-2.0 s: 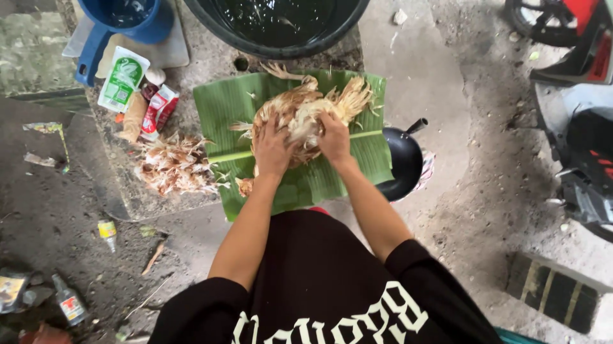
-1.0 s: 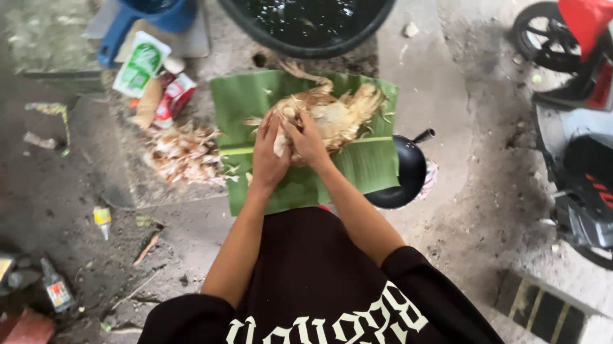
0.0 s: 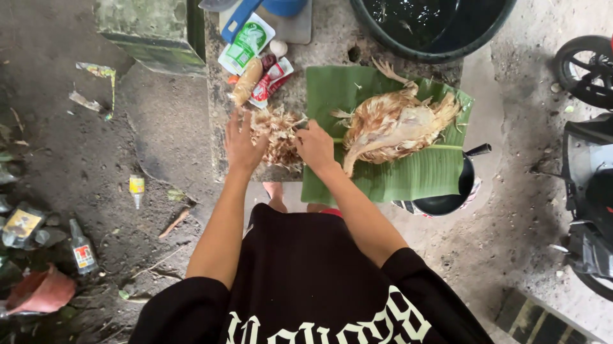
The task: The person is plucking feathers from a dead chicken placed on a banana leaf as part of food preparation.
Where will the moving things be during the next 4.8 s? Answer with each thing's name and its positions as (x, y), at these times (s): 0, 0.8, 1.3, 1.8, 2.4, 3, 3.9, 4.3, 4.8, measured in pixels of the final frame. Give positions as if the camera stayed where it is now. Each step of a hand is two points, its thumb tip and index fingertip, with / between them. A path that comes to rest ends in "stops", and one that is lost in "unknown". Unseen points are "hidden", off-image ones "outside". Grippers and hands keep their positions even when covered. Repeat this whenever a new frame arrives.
brown-feathered dead chicken: (395, 126) (395, 126) (395, 126) (395, 126) (395, 126) (395, 126) (395, 126) (395, 126) (387, 116)
pile of plucked feathers: (275, 138) (275, 146) (283, 144) (279, 137) (275, 136) (273, 131) (264, 131) (247, 135) (247, 135)
left hand: (266, 136)/(252, 114) (271, 137)/(258, 115) (271, 141)/(268, 126) (285, 143)/(289, 136) (290, 140)/(290, 129) (280, 138)/(286, 126) (276, 136)/(283, 127) (329, 140)/(332, 127) (374, 144)/(391, 120)
right hand: (297, 139)/(298, 137) (289, 140)/(290, 127) (297, 140)/(300, 141) (302, 137)/(299, 131) (295, 142)/(292, 126) (300, 142)/(295, 129) (287, 149)/(285, 125) (332, 144)/(337, 129) (383, 142)/(384, 130)

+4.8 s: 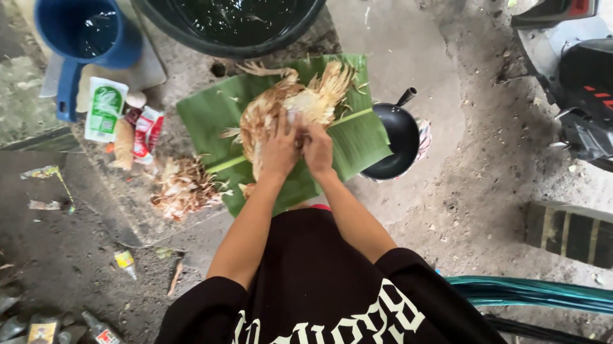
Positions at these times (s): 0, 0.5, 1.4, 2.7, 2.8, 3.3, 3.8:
brown-feathered dead chicken: (285, 117) (302, 109) (312, 101) (299, 114) (297, 113) (304, 108) (307, 112)
left hand: (299, 142)/(299, 114) (315, 139)/(307, 96) (340, 121)/(329, 82) (340, 127)/(330, 92) (340, 126)/(326, 90) (341, 119)/(321, 87) (344, 120)/(330, 85)
right hand: (306, 136)/(300, 126) (331, 119)/(336, 104) (343, 106)/(349, 87) (342, 103)/(346, 96) (354, 104)/(356, 99) (359, 101)/(355, 97) (353, 105)/(352, 92)

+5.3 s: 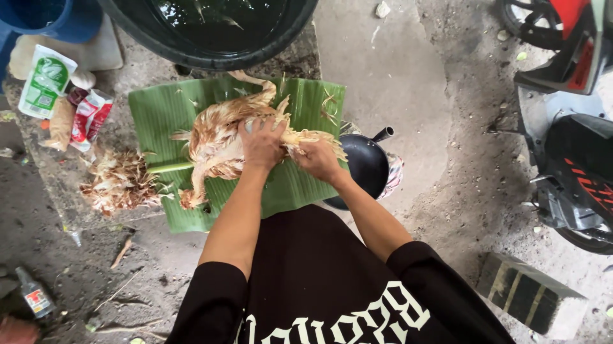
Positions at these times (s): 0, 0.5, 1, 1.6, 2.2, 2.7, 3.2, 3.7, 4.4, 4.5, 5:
brown-feathered dead chicken: (239, 137) (234, 134) (255, 132) (228, 127) (220, 129) (220, 129) (220, 129) (218, 131) (212, 126) (214, 123) (226, 124)
pile of plucked feathers: (121, 183) (121, 183) (121, 183) (121, 183) (121, 183) (120, 168) (139, 165) (127, 168) stops
left hand: (278, 146)/(285, 123) (275, 140)/(282, 123) (284, 125)/(280, 110) (281, 137)/(268, 104) (164, 174)/(164, 170) (103, 175)/(99, 174) (116, 171)/(120, 158) (217, 168)/(191, 146) (209, 156)/(205, 151) (211, 151)/(213, 153) (228, 163)/(218, 132)
right hand: (295, 152)/(302, 156) (289, 153)/(295, 159) (312, 163)/(320, 169) (288, 124)/(288, 122) (182, 169)/(173, 148) (125, 179)/(125, 178) (149, 176)/(137, 166) (218, 169)/(236, 152) (225, 161)/(226, 157) (225, 161)/(228, 154) (236, 150)/(235, 145)

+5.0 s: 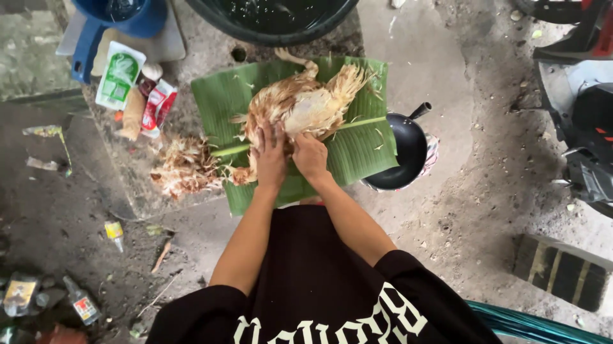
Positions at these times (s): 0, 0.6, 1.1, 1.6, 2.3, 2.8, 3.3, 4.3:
brown-feathered dead chicken: (295, 113) (307, 110) (308, 113) (308, 112) (310, 111) (311, 111) (310, 110) (316, 113)
left hand: (289, 154)/(281, 123) (302, 145)/(302, 114) (304, 144)/(304, 111) (298, 142)/(306, 110) (306, 139)/(306, 108) (303, 137)/(312, 108) (310, 143)/(303, 107) (310, 142)/(303, 111)
right hand: (297, 141)/(295, 136) (312, 142)/(328, 131) (321, 138)/(323, 142) (328, 138)/(332, 142) (321, 135)/(330, 130) (334, 135)/(334, 133) (322, 126)/(335, 119) (363, 100)/(360, 96)

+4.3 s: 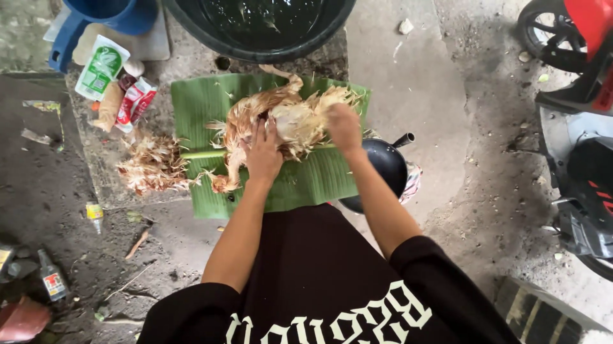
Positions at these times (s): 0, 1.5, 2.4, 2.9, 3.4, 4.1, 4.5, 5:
brown-feathered dead chicken: (278, 124) (269, 128) (267, 122) (259, 122) (257, 117) (259, 111) (255, 113) (254, 118)
left hand: (275, 151)/(271, 119) (248, 135)/(244, 126) (247, 134)/(227, 115) (238, 116)/(239, 108) (225, 115)/(222, 106) (223, 114)/(220, 107) (214, 120)/(215, 107) (214, 128)/(216, 116)
right hand: (333, 116)/(331, 111) (256, 145)/(255, 134) (253, 131)/(252, 127) (253, 135)/(246, 127) (253, 121)/(254, 118) (279, 106)/(277, 102) (257, 117)/(259, 105) (259, 105)/(263, 101)

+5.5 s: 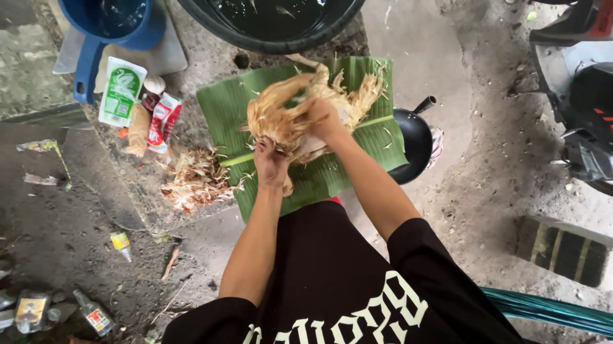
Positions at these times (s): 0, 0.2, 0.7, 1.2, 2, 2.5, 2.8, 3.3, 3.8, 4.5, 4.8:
brown-feathered dead chicken: (305, 118) (305, 120) (296, 124) (300, 127) (314, 124) (316, 127) (312, 128) (333, 133) (334, 127) (325, 129) (323, 129)
left hand: (265, 137)/(268, 125) (269, 138)/(268, 129) (256, 142)/(256, 134) (257, 144)/(257, 132) (274, 143)/(271, 135) (274, 146)/(271, 137) (271, 144)/(269, 139) (344, 125)/(337, 99) (346, 125)/(334, 97) (335, 122)/(334, 109) (334, 123)/(334, 113)
right hand: (307, 115)/(306, 106) (342, 81)/(341, 83) (305, 111)/(306, 107) (321, 103)/(316, 92) (328, 93)/(331, 87) (338, 94)/(335, 84) (337, 93)/(337, 84) (350, 111)/(342, 100) (353, 119)/(347, 108) (343, 115)/(339, 107) (344, 108)/(346, 104)

